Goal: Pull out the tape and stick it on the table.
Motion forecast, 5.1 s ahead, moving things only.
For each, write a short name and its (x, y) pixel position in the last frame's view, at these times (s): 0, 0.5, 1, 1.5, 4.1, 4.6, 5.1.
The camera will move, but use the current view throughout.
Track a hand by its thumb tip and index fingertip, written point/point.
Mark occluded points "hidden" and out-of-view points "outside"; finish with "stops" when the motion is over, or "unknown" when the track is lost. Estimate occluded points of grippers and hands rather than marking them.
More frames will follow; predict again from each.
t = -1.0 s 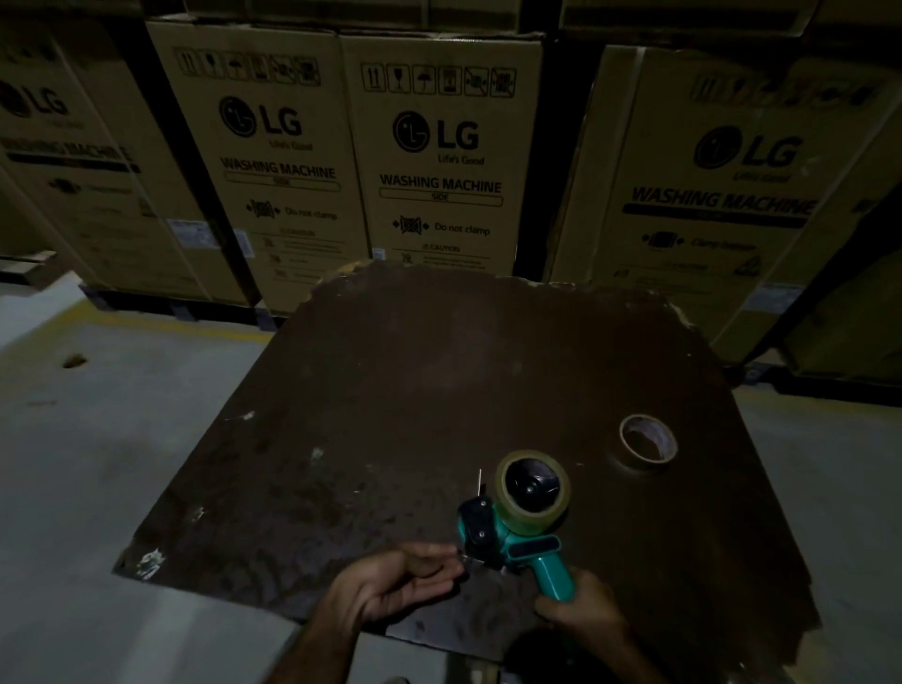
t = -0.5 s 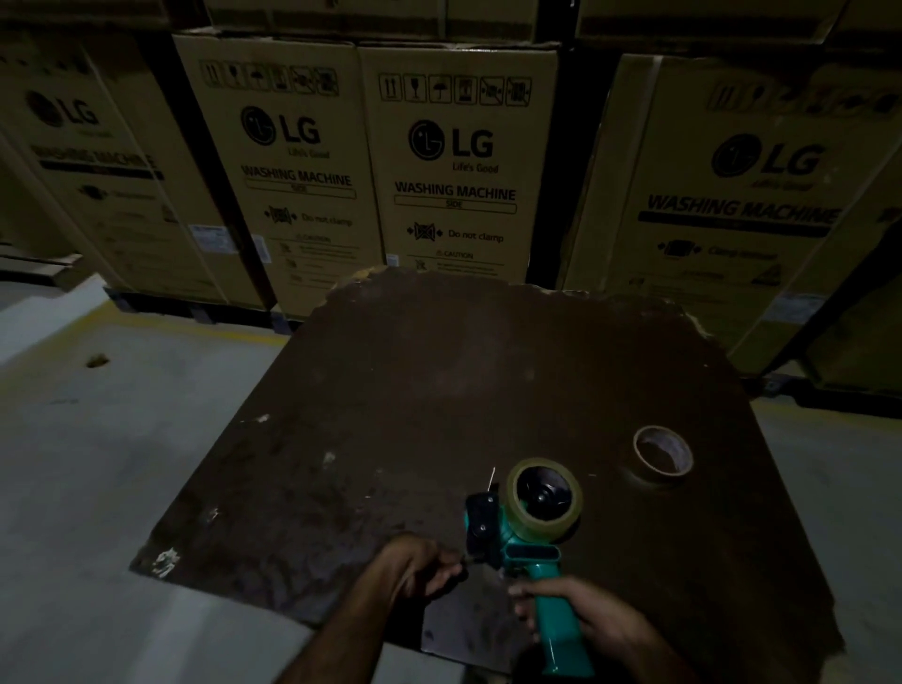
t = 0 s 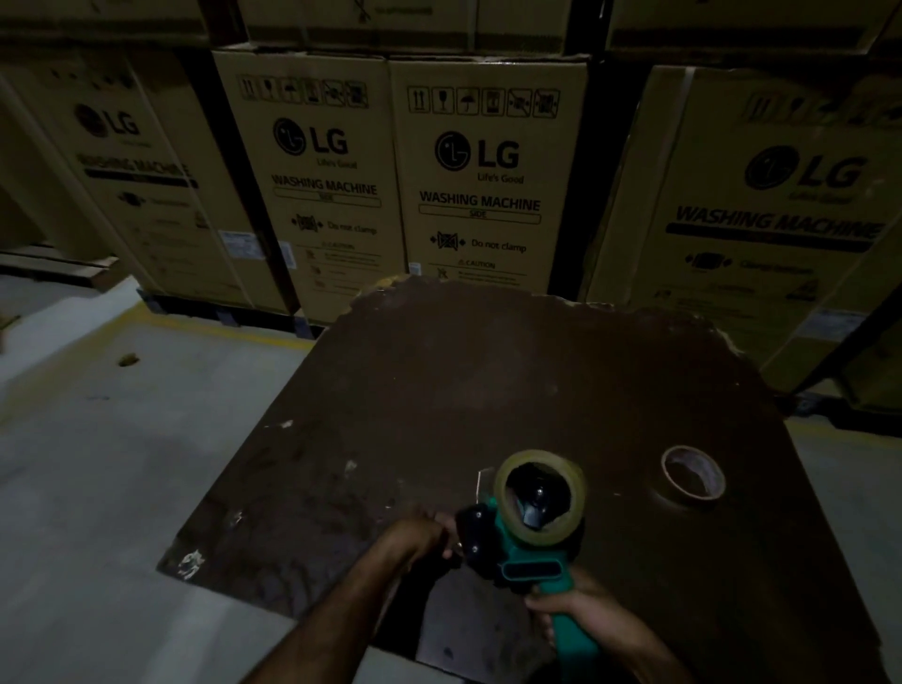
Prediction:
teal tape dispenser with tape roll: (527, 547) (479, 516) (460, 507) (458, 507) (457, 508) (494, 509) (509, 499)
left hand: (437, 550)/(451, 546) (387, 512)/(372, 495) (384, 500)/(358, 472) (403, 544)/(401, 528) (446, 504)/(443, 507) (460, 488)/(449, 513) (474, 465)/(468, 507)
right hand: (526, 609)/(531, 595) (506, 569)/(500, 551) (495, 540)/(499, 531) (498, 552)/(486, 542) unknown

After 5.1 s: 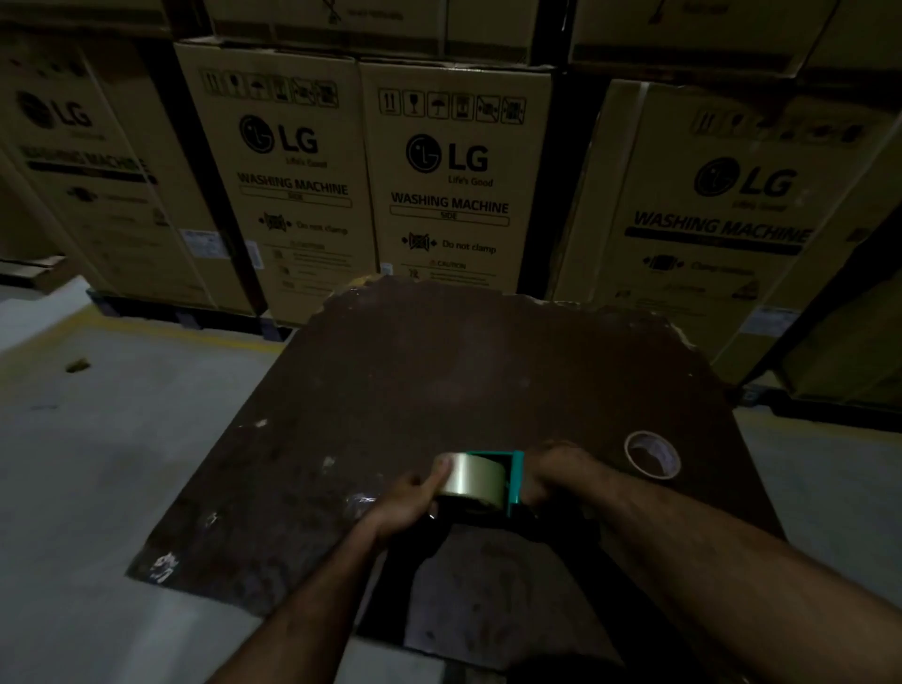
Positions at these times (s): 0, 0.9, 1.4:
teal tape dispenser with tape roll: (486, 484) (575, 466) (572, 481)
left hand: (452, 453)/(447, 495) (480, 468)/(471, 493) (471, 490)/(460, 510)
right hand: (464, 404)/(468, 394) (558, 476)/(561, 497) (551, 495)/(559, 519)

